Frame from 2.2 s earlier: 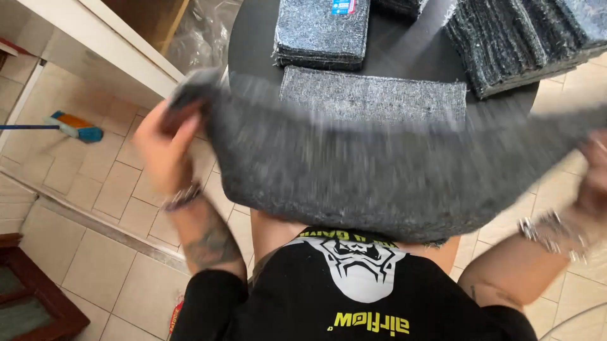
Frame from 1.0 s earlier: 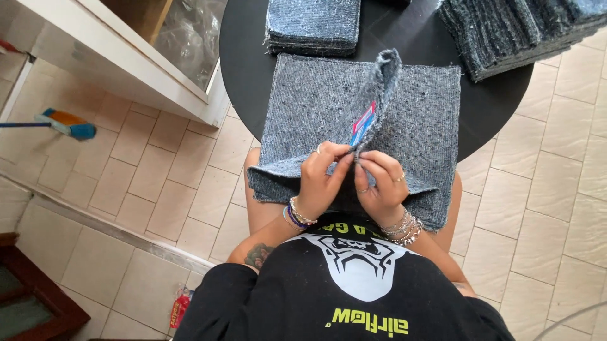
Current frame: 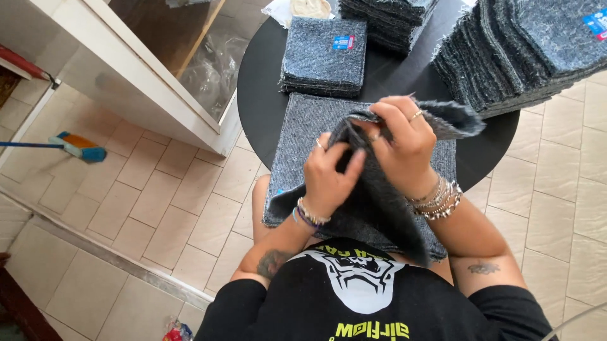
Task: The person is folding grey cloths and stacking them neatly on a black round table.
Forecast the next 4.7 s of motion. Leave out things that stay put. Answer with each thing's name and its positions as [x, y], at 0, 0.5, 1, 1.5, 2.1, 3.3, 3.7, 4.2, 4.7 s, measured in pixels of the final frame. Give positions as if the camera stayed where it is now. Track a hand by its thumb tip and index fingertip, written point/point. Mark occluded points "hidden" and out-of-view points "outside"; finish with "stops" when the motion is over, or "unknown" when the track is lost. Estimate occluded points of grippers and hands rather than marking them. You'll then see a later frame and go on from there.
grey cloth with blue label: [375, 170] [392, 116] [414, 173] [367, 157] [374, 161] [373, 157] stops
left hand: [366, 156]/[350, 151] [350, 155]/[339, 161] [293, 177]/[294, 171] [309, 126]/[309, 125] [304, 126]/[299, 124] [308, 116]/[304, 118] [340, 149]/[341, 144] [345, 177]/[340, 158] [303, 162]/[293, 150]
right hand: [359, 114]/[371, 112] [379, 79]/[408, 66] [527, 139]/[549, 142] [440, 145]/[448, 136] [347, 181]/[352, 164] [448, 168]/[446, 172] [412, 162]/[424, 151] [382, 168]/[394, 155] [396, 174]/[412, 160]

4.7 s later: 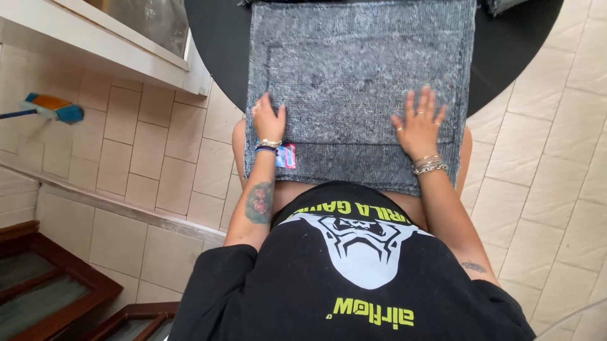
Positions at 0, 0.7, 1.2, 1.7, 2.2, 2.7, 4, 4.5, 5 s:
grey cloth with blue label: [362, 90] [344, 89] stops
left hand: [283, 106]/[269, 93] [251, 105]/[242, 106] [273, 117]/[253, 104] [366, 138]/[375, 120] [366, 140]/[373, 126] [368, 140]/[375, 124] [381, 123]/[378, 123] stops
right hand: [392, 112]/[414, 89] [362, 150]/[370, 129] [365, 145]/[372, 133] [375, 142]/[376, 134] [376, 142]/[376, 135] [380, 148]/[383, 136] [383, 152]/[385, 135] stops

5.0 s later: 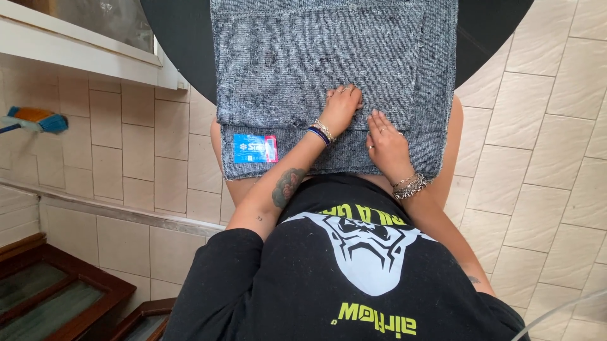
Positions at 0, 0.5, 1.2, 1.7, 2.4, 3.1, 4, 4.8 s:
grey cloth with blue label: [318, 69] [315, 69] [316, 71] [318, 72] [315, 80] [315, 73] [355, 73] [361, 68]
left hand: [364, 103]/[356, 101] [362, 96]/[356, 96] [343, 95]/[340, 86] [307, 130]/[308, 112] [153, 143]/[144, 132] [228, 110]/[210, 109] [346, 92]/[338, 71] [350, 57]/[340, 23]
right hand: [368, 135]/[367, 118] [368, 135]/[367, 117] [369, 136]/[367, 118] [347, 133]/[356, 105] [338, 133]/[347, 111] [323, 147]/[318, 122] [375, 86]/[400, 67] [391, 83]/[414, 69]

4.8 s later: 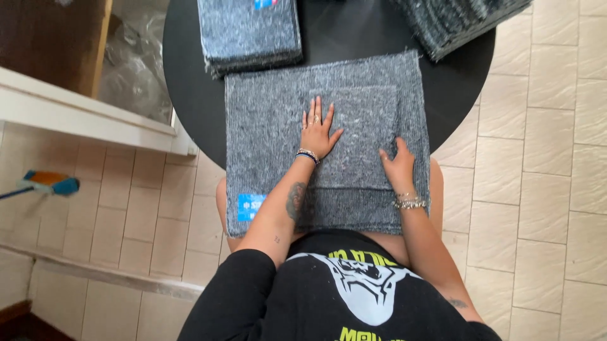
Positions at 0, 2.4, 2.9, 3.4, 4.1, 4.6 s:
grey cloth with blue label: [353, 137] [308, 150] [306, 145] [294, 127] [238, 7] [237, 12]
left hand: [343, 129]/[333, 103] [298, 119]/[298, 102] [259, 151]/[246, 157] [260, 127]/[254, 115] [184, 16]/[185, 14] [217, 20]/[207, 15]

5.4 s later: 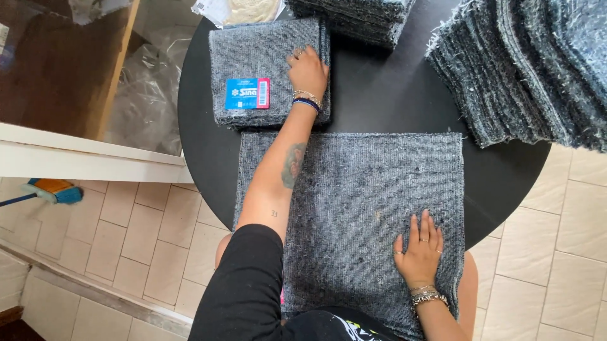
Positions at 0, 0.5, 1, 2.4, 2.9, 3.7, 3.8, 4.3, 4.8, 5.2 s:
grey cloth with blue label: [351, 223] [351, 223] [351, 223] [349, 232] [350, 278] [360, 252] [362, 244] [349, 246] [346, 264] [347, 272]
left hand: [324, 60]/[311, 57] [320, 62]/[303, 37] [335, 149]/[318, 121] [237, 293]/[234, 308] [178, 327]/[182, 316] [186, 247]/[173, 204] [218, 238]/[209, 196] [327, 280]/[325, 278] [343, 312]/[345, 308] [334, 323]/[339, 322]
right hand: [400, 236]/[414, 216] [400, 235]/[414, 216] [402, 236]/[415, 215] [448, 322]/[466, 331] outside [547, 260]/[559, 232] [501, 248]/[536, 225] [365, 283]/[367, 291] [351, 306]/[357, 312] [357, 321]/[357, 303]

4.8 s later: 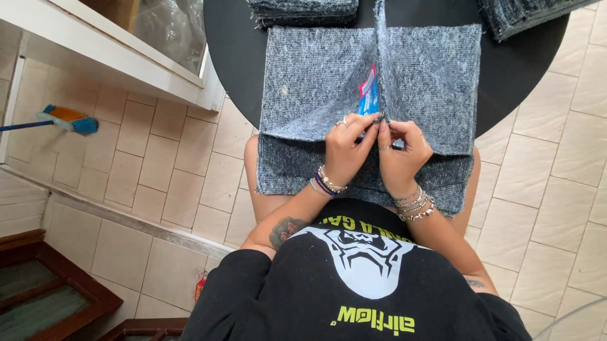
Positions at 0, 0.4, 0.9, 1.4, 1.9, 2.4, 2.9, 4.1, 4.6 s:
grey cloth with blue label: [375, 104] [375, 109] [365, 110] [392, 74] [419, 115] [395, 160] [393, 143] [374, 101] [363, 103]
left hand: [375, 124]/[379, 115] [369, 128]/[374, 120] [367, 129]/[355, 121] [368, 121]/[350, 118] [311, 138]/[311, 138] [278, 158]/[268, 152] [255, 83]/[253, 87] [290, 138]/[279, 136] [349, 131]/[350, 108]
right hand: [382, 119]/[387, 124] [388, 125]/[389, 110] [361, 105]/[365, 102] outside/[417, 8] [554, 70]/[567, 69] [545, 133]/[541, 146] [552, 108]/[558, 139] [441, 151]/[448, 145] [344, 137]/[353, 115]

